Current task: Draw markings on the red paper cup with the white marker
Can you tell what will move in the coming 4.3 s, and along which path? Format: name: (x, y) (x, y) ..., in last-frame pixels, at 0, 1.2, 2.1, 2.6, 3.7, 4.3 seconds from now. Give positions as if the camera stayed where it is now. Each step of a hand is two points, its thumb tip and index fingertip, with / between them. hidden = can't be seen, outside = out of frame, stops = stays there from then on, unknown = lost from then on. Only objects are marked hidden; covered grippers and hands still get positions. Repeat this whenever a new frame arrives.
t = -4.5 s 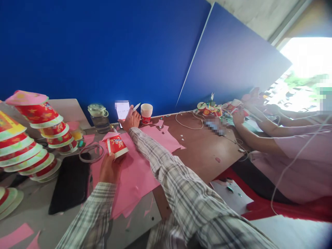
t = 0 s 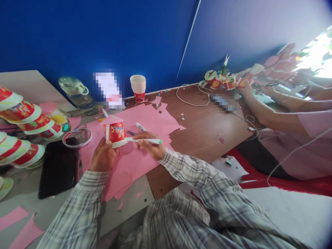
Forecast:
white marker with green end: (147, 140) (144, 144) (147, 141) (149, 139) (140, 147) (146, 145)
left hand: (109, 142)/(113, 134) (109, 140)/(112, 135) (108, 139)/(113, 135) (107, 139)/(114, 134) (117, 147)/(117, 132) (121, 147)/(119, 132)
right hand: (139, 140)/(133, 139) (135, 145)/(129, 144) (139, 140)/(133, 139) (143, 136)/(145, 154) (133, 149)/(126, 139) (140, 146)/(131, 137)

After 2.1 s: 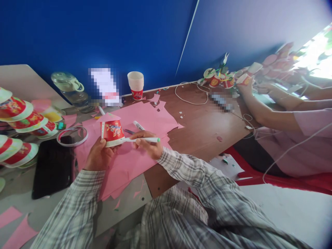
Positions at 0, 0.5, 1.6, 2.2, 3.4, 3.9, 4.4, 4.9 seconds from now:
white marker with green end: (145, 140) (146, 137) (137, 146) (144, 144) (141, 141) stops
left hand: (104, 138)/(110, 134) (103, 138)/(110, 132) (114, 146)/(113, 130) (118, 146)/(116, 131) stops
right hand: (136, 139)/(130, 138) (141, 135)/(143, 153) (130, 148)/(123, 138) (137, 145)/(128, 136) (133, 142)/(128, 136) (137, 141)/(143, 156) (134, 142)/(130, 137) (133, 142)/(129, 136)

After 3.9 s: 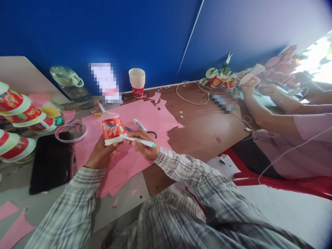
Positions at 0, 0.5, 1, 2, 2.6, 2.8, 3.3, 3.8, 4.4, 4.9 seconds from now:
right hand: (137, 140)/(142, 154) (134, 140)/(130, 135) (133, 140)/(129, 134) (134, 140)/(130, 134) (134, 140)/(129, 135) (132, 141)/(129, 134) (131, 142)/(126, 136) (132, 142)/(126, 138) (132, 144)/(127, 139) (132, 145)/(126, 141)

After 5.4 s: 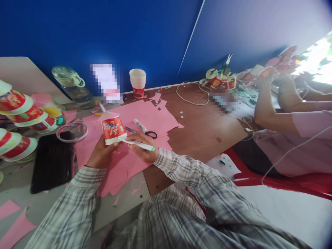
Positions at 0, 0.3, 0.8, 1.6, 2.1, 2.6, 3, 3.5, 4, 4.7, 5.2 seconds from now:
white marker with green end: (140, 145) (139, 145) (143, 142) (143, 142) (142, 142) (144, 140) (141, 139) (139, 145) (140, 141) (139, 144) (139, 144)
right hand: (131, 144)/(127, 140) (131, 145)/(127, 141) (134, 141)/(131, 137) (135, 142)/(131, 138) (134, 141)/(131, 137) (137, 139)/(133, 132) (134, 139)/(130, 129) (130, 146)/(124, 137) (133, 143)/(129, 130) (132, 144)/(125, 139) (131, 144)/(125, 139)

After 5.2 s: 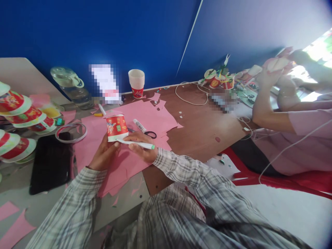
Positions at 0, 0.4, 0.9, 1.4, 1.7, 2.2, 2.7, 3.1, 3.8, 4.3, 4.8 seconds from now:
right hand: (131, 144)/(124, 140) (131, 144)/(125, 140) (134, 139)/(129, 136) (135, 141)/(129, 144) (133, 142)/(127, 139) (132, 143)/(127, 139) (134, 140)/(129, 136) (132, 142)/(128, 139) (134, 140)/(129, 138) stops

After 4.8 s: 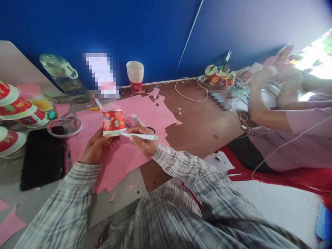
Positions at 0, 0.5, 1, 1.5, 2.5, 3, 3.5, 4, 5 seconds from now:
right hand: (132, 135)/(128, 133) (133, 135)/(128, 133) (134, 133)/(129, 129) (132, 133)/(128, 124) (131, 135)/(127, 128) (132, 134)/(126, 130) (131, 134)/(126, 129) (135, 133)/(128, 138) (130, 134)/(125, 129)

